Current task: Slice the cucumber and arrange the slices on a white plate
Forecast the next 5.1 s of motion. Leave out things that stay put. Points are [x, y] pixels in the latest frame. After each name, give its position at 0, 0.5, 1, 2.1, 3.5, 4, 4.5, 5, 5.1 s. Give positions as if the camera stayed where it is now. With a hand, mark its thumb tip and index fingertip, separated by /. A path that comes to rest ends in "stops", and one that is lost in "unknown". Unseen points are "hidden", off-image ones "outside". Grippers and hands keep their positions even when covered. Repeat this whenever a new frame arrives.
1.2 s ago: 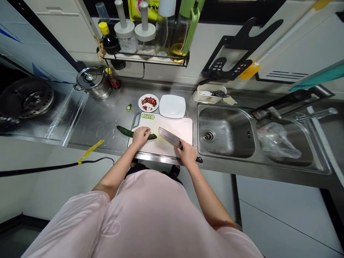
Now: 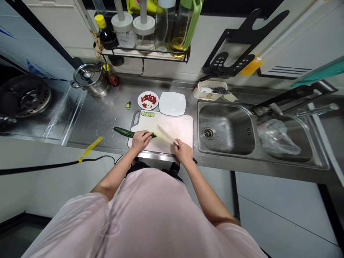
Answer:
kitchen knife: [170, 138] [164, 140] [162, 139] [160, 140] [159, 139] [155, 135] stops
right hand: [175, 144]/[176, 140] [169, 145]/[170, 145] [167, 146]/[168, 146] [166, 151]/[167, 148] [165, 149]/[164, 147] [164, 144]/[161, 144] stops

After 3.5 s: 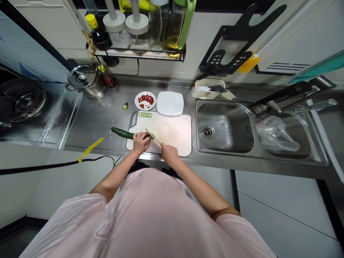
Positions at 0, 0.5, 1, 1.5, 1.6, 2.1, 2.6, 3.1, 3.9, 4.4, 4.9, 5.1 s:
right hand: [164, 150]/[163, 148] [162, 145]/[160, 145] [161, 144]/[159, 144] [162, 145]/[160, 145] [160, 143]/[159, 144] [163, 146]/[161, 145] [163, 146]/[162, 146] [160, 142]/[158, 142] stops

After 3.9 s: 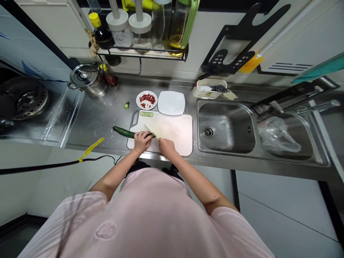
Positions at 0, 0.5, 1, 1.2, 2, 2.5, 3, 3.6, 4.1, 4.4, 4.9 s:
kitchen knife: [155, 135] [154, 134] [155, 135] [154, 135] [154, 133] [159, 137] [163, 140] [167, 140] [170, 141] [171, 141] [173, 139]
thin cucumber slice: hidden hidden hidden hidden hidden hidden [161, 134] [166, 134] [163, 134] [161, 134] [150, 119]
left hand: [151, 139]/[153, 137] [151, 139]/[153, 136] [151, 139]/[154, 136] [151, 139]/[154, 136] [151, 138]/[153, 136] [151, 138]/[153, 136] [151, 137]/[153, 135] [150, 133]/[150, 129] [165, 136]/[164, 131] [165, 136]/[165, 134] [153, 120]/[153, 119]
right hand: [163, 143]/[160, 143] [161, 141]/[159, 141] [162, 142]/[160, 142] [162, 141]/[159, 141] [161, 140]/[159, 141] [165, 145]/[163, 145] [167, 148]/[168, 148] [171, 148]/[172, 141] [170, 147]/[172, 138] [170, 148]/[172, 139] [176, 146]/[178, 139]

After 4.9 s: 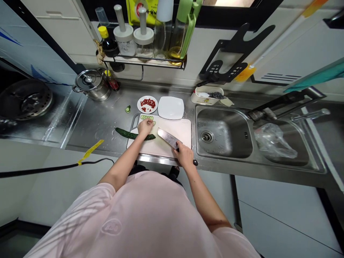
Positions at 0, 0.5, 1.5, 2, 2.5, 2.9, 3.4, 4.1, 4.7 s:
kitchen knife: [173, 142] [173, 141] [174, 140] [172, 140] [170, 140] [170, 140] [169, 140] [168, 139] [161, 141]
left hand: [153, 123]/[153, 122] [152, 119]/[153, 117] [151, 118]/[152, 118] [149, 129]/[149, 127] [150, 132]/[149, 131] [150, 133]/[150, 131] [150, 135]/[150, 133] [152, 138]/[152, 137] [151, 140]/[153, 138]
right hand: [175, 149]/[177, 142] [176, 149]/[178, 142] [177, 149]/[178, 142] [176, 148]/[176, 143] [174, 148]/[174, 143] [175, 148]/[175, 144] [173, 148]/[173, 145] [171, 145]/[171, 144] [167, 148]/[168, 149]

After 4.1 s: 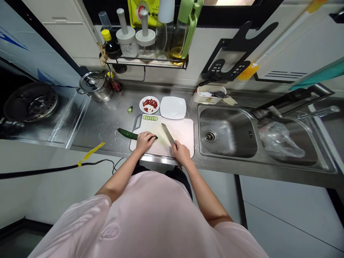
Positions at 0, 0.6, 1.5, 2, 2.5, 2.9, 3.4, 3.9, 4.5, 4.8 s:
kitchen knife: [171, 139] [164, 141] [162, 143] [162, 143] [161, 143] [161, 143] [161, 142] [158, 141] stops
right hand: [174, 145]/[174, 144] [169, 148]/[170, 148] [168, 151]/[168, 151] [167, 154]/[167, 152] [167, 154]/[167, 152] [167, 154]/[168, 152] [167, 154]/[167, 152] [166, 151]/[165, 150] stops

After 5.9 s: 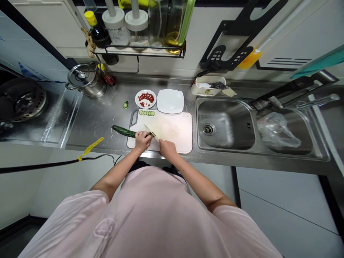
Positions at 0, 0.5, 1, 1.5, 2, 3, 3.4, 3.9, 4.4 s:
kitchen knife: [155, 135] [156, 135] [153, 133] [154, 134] [154, 134] [154, 133] [157, 135] [161, 141] [157, 135]
right hand: [163, 144]/[161, 144] [163, 143]/[161, 143] [161, 141]/[159, 141] [162, 142]/[160, 142] [162, 142]/[160, 142] [161, 140]/[159, 140] [163, 143]/[162, 143] [169, 149]/[167, 148] [164, 142]/[163, 143]

